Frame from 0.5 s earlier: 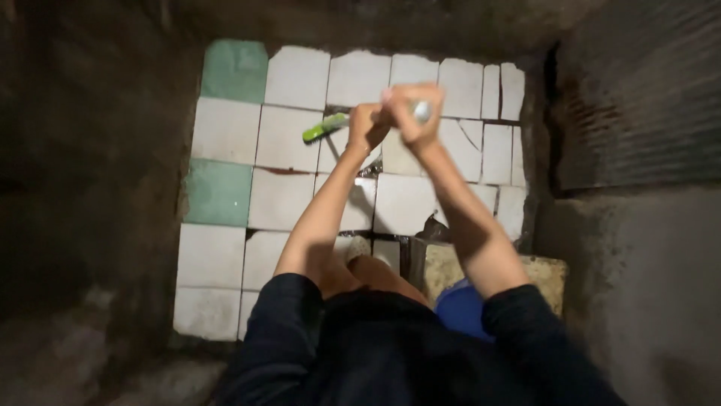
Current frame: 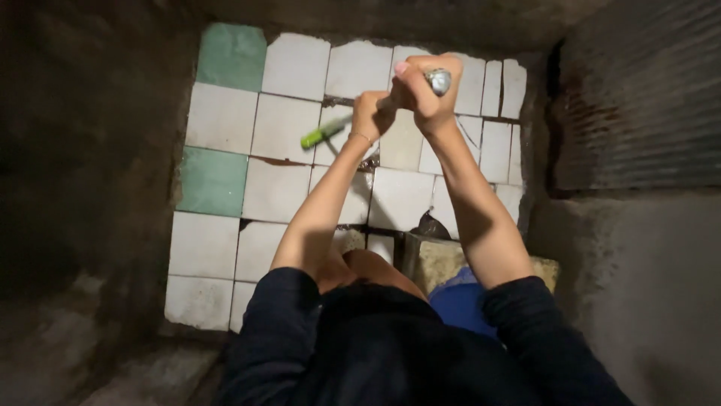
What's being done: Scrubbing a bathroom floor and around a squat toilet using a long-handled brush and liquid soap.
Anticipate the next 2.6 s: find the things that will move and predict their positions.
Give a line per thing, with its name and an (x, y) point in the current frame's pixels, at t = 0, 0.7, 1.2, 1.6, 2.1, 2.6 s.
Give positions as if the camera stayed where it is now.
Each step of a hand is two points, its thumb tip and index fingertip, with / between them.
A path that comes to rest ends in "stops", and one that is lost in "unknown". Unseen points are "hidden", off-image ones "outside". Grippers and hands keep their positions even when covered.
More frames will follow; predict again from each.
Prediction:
long-handled green scrub brush: (355, 116) (382, 118) (368, 130) (385, 156) (421, 159) (399, 162)
left hand: (394, 102)/(391, 106) (429, 98)/(423, 103) (404, 108)/(402, 113) (414, 112)/(406, 128) (442, 108)/(431, 134) (422, 106)/(416, 129)
right hand: (402, 70)/(405, 102) (436, 52)/(439, 89) (431, 106)/(438, 131) (451, 129)/(460, 149) (518, 115)/(528, 132) (486, 129)/(506, 136)

